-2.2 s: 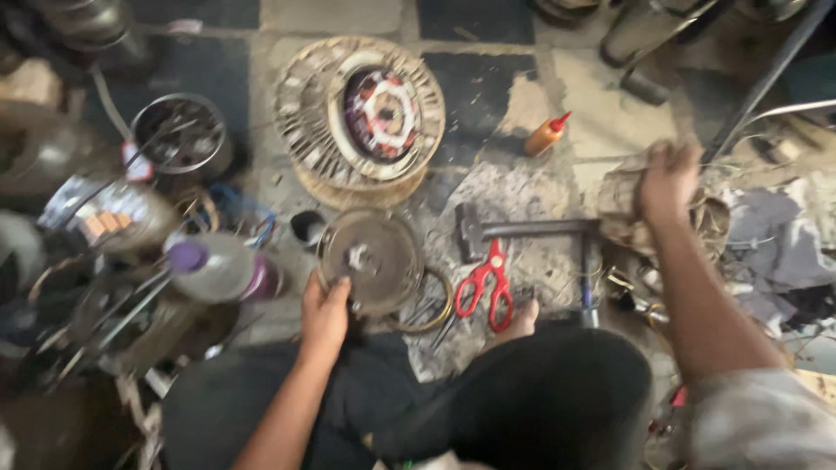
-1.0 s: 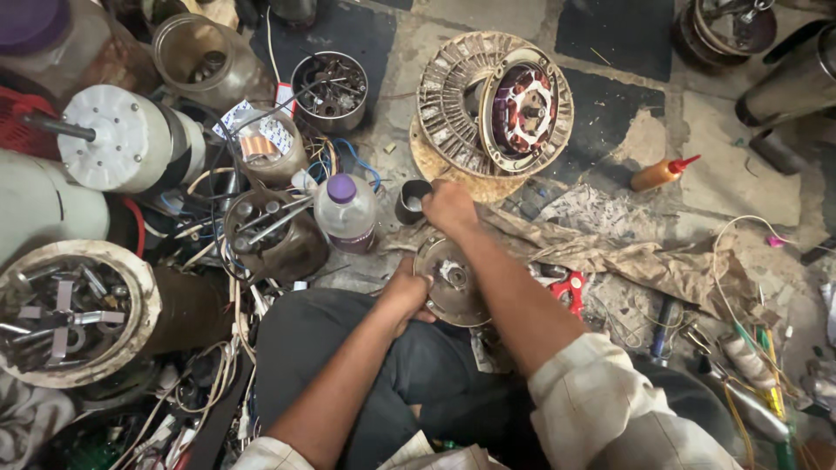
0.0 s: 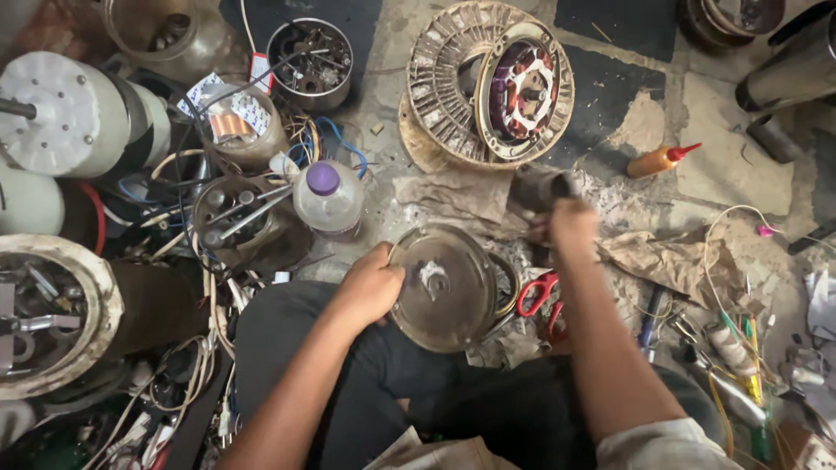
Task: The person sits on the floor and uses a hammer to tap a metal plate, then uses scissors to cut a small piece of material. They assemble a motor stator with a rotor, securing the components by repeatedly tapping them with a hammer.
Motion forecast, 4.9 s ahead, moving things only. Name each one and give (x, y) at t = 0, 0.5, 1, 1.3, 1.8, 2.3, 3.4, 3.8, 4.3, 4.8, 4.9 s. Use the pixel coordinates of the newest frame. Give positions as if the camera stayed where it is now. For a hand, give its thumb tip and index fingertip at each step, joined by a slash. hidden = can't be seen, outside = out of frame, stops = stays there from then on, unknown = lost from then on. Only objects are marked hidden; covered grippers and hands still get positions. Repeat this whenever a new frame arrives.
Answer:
round metal motor cover plate: (441, 286) (423, 219) (421, 218) (423, 217) (428, 219) (427, 221) (427, 213) (427, 224) (417, 211) (423, 221) (423, 220)
dirty beige rag: (627, 251) (627, 251) (627, 251) (627, 251) (627, 251) (627, 251) (584, 218) (537, 210) (543, 222) stops
short dark metal pipe: (541, 189) (508, 230) (593, 147) (585, 144) stops
steel-handled hammer: (555, 259) (555, 259) (555, 259) (555, 259) (555, 259) (541, 246) (626, 257) (591, 257) (682, 269) (519, 225) (510, 228)
left hand: (396, 266)/(400, 255) (397, 238)/(397, 227) (395, 225)/(373, 205) (396, 222)/(369, 196) (403, 255)/(396, 239) (397, 254)/(394, 232) (400, 256)/(372, 205) (408, 234)/(385, 191) (417, 243)/(371, 196) (409, 247)/(371, 192) (409, 247)/(372, 192)
right hand: (562, 204)/(550, 205) (536, 229)/(523, 230) (596, 156)/(596, 154) (596, 144)/(591, 153) (468, 407)/(472, 393) (529, 261)/(528, 233) (579, 261)/(589, 240) (548, 255)/(577, 248) (638, 274)/(655, 262) (489, 237)/(504, 226) (481, 241)/(498, 229)

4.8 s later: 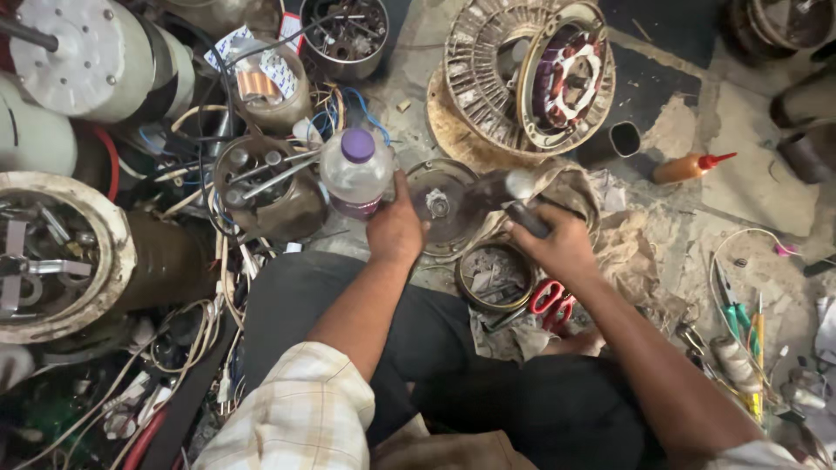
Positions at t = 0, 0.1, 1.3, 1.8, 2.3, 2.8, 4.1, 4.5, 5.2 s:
round metal motor cover plate: (441, 206) (442, 205) (444, 206) (442, 207) (442, 207) (446, 206) (446, 204) (446, 208) (496, 313)
steel-handled hammer: (533, 222) (522, 223) (516, 222) (515, 219) (514, 219) (491, 226) (590, 246) (596, 250) (637, 304)
left hand: (424, 231)/(392, 170) (424, 231)/(392, 170) (417, 226)/(396, 169) (428, 220)/(384, 181) (424, 216)/(385, 182) (427, 218)/(382, 176) (429, 215)/(389, 178) (421, 207)/(389, 160) (459, 319)/(448, 267)
right hand: (510, 229)/(526, 219) (501, 232)/(518, 222) (481, 226)/(500, 216) (486, 220)/(505, 210) (478, 215)/(498, 206) (471, 226)/(492, 213) (557, 243)/(579, 229) (574, 247)/(586, 229) (498, 290)/(507, 283)

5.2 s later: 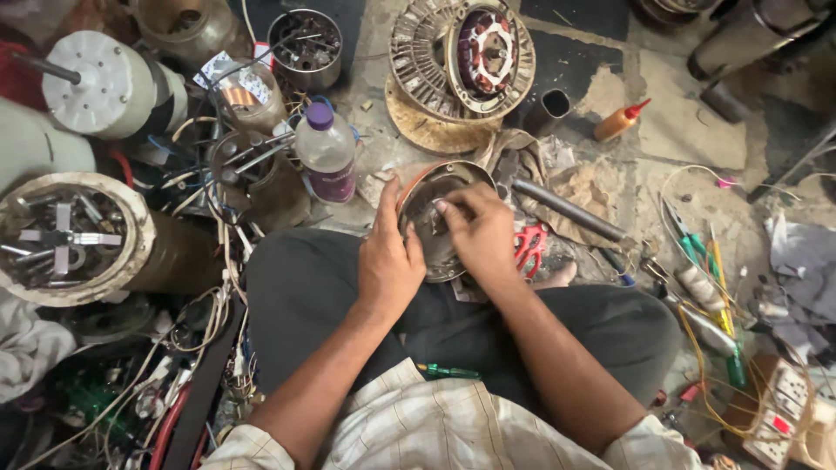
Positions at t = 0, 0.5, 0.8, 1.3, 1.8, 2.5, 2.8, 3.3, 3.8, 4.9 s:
round metal motor cover plate: (441, 219) (441, 213) (450, 209) (453, 215) (452, 213) (463, 219) (460, 224) (460, 230) (469, 261) (406, 172)
steel-handled hammer: (555, 204) (555, 204) (555, 204) (555, 204) (555, 204) (555, 204) (555, 204) (555, 204) (555, 204) (544, 178)
left hand: (412, 229)/(390, 179) (399, 222)/(374, 181) (415, 218)/(374, 182) (441, 227)/(438, 195) (435, 206)/(432, 199) (452, 233)/(453, 211) (445, 234)/(450, 216) (440, 232)/(441, 222) (430, 235)/(409, 197) (392, 182)/(356, 151)
right hand: (442, 205)/(448, 196) (480, 218)/(483, 204) (487, 229)/(494, 190) (492, 231)/(500, 191) (493, 231)/(500, 192) (496, 201)/(494, 181) (495, 198)/(486, 190) (501, 201)/(484, 200) (506, 255)/(508, 239) (518, 168)/(534, 164)

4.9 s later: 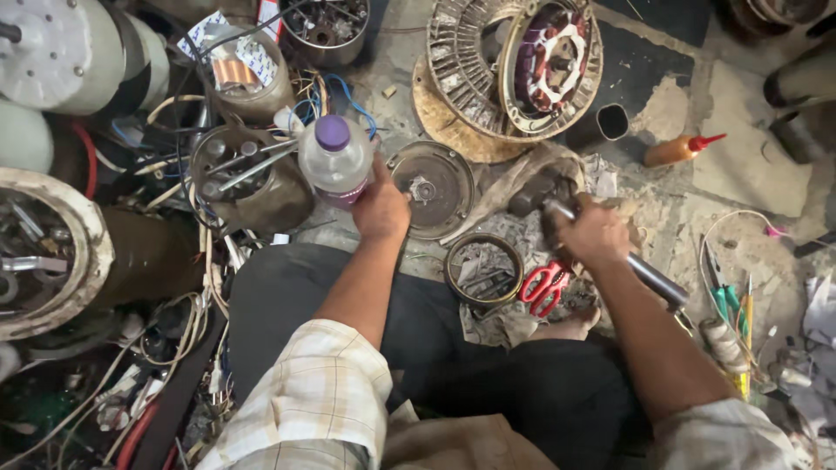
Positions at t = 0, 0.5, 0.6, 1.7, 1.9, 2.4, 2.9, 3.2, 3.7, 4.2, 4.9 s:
round metal motor cover plate: (427, 189) (422, 186) (429, 188) (431, 189) (433, 187) (431, 189) (428, 191) (430, 190) (431, 192) (431, 192) (503, 278)
steel-handled hammer: (590, 235) (481, 200) (479, 191) (487, 208) (493, 207) (483, 213) (516, 210) (483, 208) (515, 227) (592, 240) (624, 308)
left hand: (409, 198)/(372, 156) (407, 195)/(382, 180) (408, 197)/(382, 173) (409, 196)/(382, 163) (414, 197)/(385, 161) (409, 194)/(376, 154) (408, 198)/(372, 155) (409, 197)/(376, 154) (409, 197)/(376, 154) (404, 189)/(385, 174) (459, 292)/(435, 279)
right hand: (558, 209)/(577, 205) (472, 214)/(478, 192) (465, 207)/(474, 186) (476, 218)/(475, 187) (473, 211)/(475, 182) (464, 218)/(460, 186) (494, 212)/(494, 182) (465, 211)/(469, 181) (490, 233)/(484, 210) (567, 237)/(580, 213) (493, 304)/(502, 293)

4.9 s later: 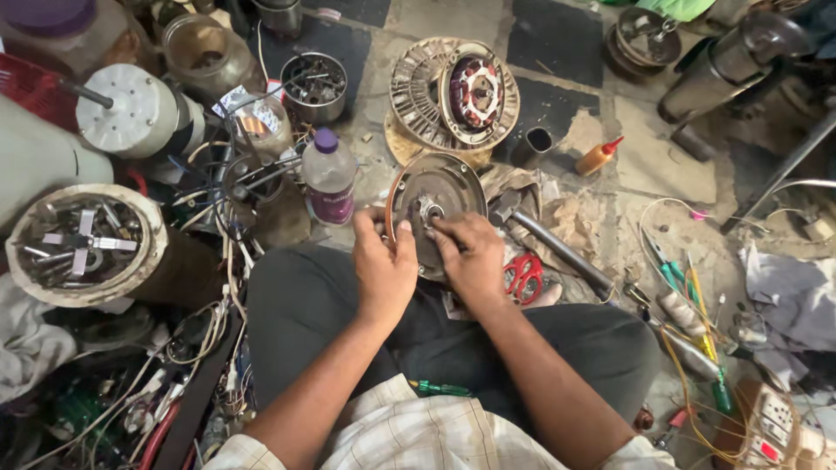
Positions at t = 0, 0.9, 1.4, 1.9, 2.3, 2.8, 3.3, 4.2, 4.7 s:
round metal motor cover plate: (435, 209) (410, 219) (414, 225) (402, 217) (415, 230) (333, 256) (327, 257) (316, 250) (316, 251)
red-handled scissors: (522, 274) (532, 264) (518, 268) (548, 256) (515, 263) (405, 234) (392, 231) (350, 311) (345, 308)
left hand: (405, 224)/(387, 217) (364, 230)/(360, 217) (353, 216)/(356, 204) (346, 201)/(348, 192) (375, 206)/(371, 198) (298, 272)/(262, 250) (300, 268)/(294, 255) (301, 257)/(292, 252) (295, 256)/(282, 253)
right hand: (433, 233)/(437, 221) (503, 275)/(520, 268) (510, 281)/(550, 261) (538, 260)/(538, 255) (516, 305)/(535, 258) (381, 266)/(394, 237) (372, 262)/(391, 224) (365, 306)/(350, 342) (343, 318)/(334, 342)

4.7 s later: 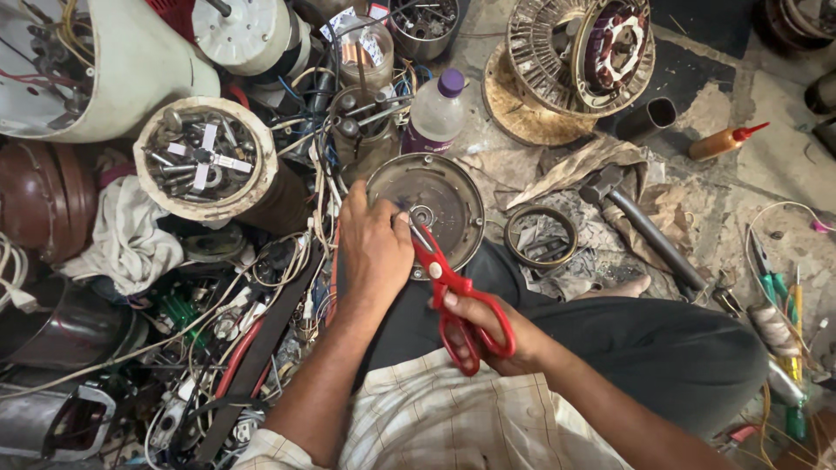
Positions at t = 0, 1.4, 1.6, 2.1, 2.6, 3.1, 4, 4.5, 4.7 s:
round metal motor cover plate: (425, 214) (433, 230) (433, 232) (435, 232) (440, 235) (434, 230) (435, 241) (502, 225) (526, 217)
red-handled scissors: (447, 281) (454, 290) (456, 291) (452, 290) (455, 288) (542, 227) (520, 223) (653, 234) (627, 241)
left hand: (403, 215)/(390, 210) (409, 228)/(401, 225) (408, 228)/(400, 224) (411, 231)/(402, 226) (416, 233)/(409, 229) (396, 218)/(387, 206) (436, 319)/(425, 264) (434, 215)/(456, 210) (465, 206)/(481, 207)
right hand: (449, 292)/(428, 311) (470, 301)/(428, 314) (474, 297)/(436, 317) (466, 300)/(429, 314) (465, 299)/(433, 315) (515, 241)/(515, 227) (481, 251)/(499, 217) (631, 240)/(658, 225) (612, 269)/(637, 252)

